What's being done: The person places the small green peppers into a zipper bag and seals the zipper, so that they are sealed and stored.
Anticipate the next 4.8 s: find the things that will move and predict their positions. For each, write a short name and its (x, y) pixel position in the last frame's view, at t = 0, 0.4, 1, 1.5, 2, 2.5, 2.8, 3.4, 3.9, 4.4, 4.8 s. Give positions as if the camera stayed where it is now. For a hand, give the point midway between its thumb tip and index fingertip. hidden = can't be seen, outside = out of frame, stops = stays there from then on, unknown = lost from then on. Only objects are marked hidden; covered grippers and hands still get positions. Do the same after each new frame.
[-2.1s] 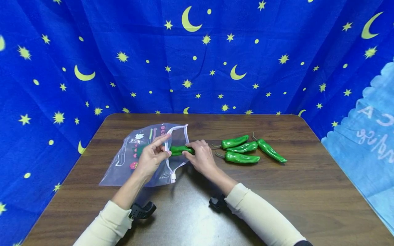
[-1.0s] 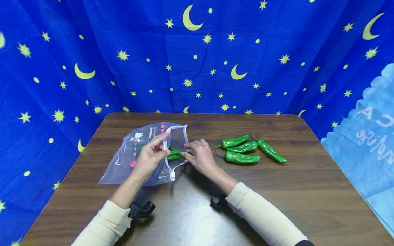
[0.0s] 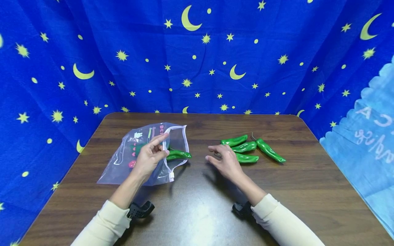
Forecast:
small green pepper: (243, 159) (243, 159) (243, 159) (239, 158) (239, 159) (240, 159) (239, 158) (231, 160) (222, 160) (215, 160) (211, 161)
right hand: (206, 153) (222, 153) (236, 154) (243, 156) (245, 159) (245, 161) (245, 160) (235, 162) (226, 163) (220, 163) (215, 164)

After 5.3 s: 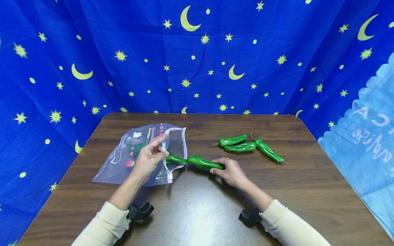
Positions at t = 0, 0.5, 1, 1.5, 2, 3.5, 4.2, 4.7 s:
small green pepper: (206, 164) (200, 164) (196, 164) (186, 164) (181, 159) (170, 155) stops
right hand: (209, 167) (204, 167) (200, 167) (191, 167) (184, 161) (173, 153) (206, 147) (230, 146)

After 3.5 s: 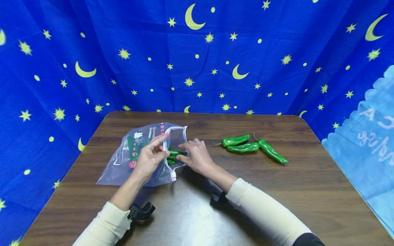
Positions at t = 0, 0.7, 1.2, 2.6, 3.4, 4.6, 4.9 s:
small green pepper: (272, 152) (272, 152) (272, 152) (270, 150) (272, 151) (252, 149) (244, 151)
right hand: (176, 152) (209, 147) (233, 146) (273, 150) (275, 154) (256, 152) (249, 154)

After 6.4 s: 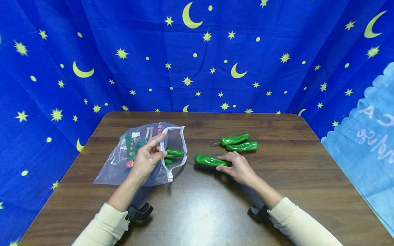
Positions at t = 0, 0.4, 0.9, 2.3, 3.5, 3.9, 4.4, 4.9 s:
small green pepper: (211, 161) (210, 161) (204, 161) (181, 151) (170, 149) stops
right hand: (215, 164) (214, 164) (209, 163) (183, 151) (169, 148) (179, 148) (194, 148) (219, 144)

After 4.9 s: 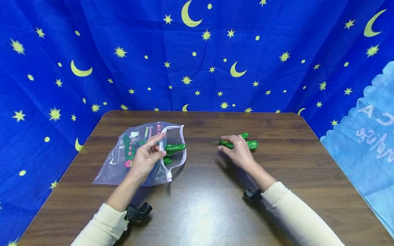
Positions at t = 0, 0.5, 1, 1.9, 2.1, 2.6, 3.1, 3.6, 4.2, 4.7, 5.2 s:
small green pepper: (247, 146) (247, 146) (241, 146) (243, 150) (243, 150) (237, 151) (220, 151) (209, 150) (202, 150) (196, 150) (183, 156)
right hand: (219, 143) (235, 140) (245, 141) (252, 150) (252, 150) (245, 151) (228, 151) (218, 150) (211, 150) (204, 150) (192, 154)

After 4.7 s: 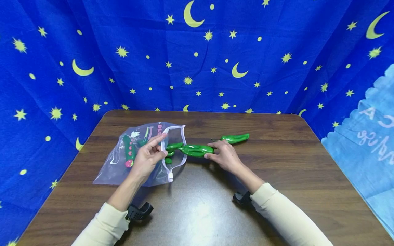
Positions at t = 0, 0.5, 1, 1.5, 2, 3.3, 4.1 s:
small green pepper: (197, 151) (184, 156) (177, 155) (171, 154) (168, 155) (171, 158) (171, 158)
right hand: (205, 150) (193, 155) (183, 154) (174, 153) (167, 154) (208, 140) (228, 135)

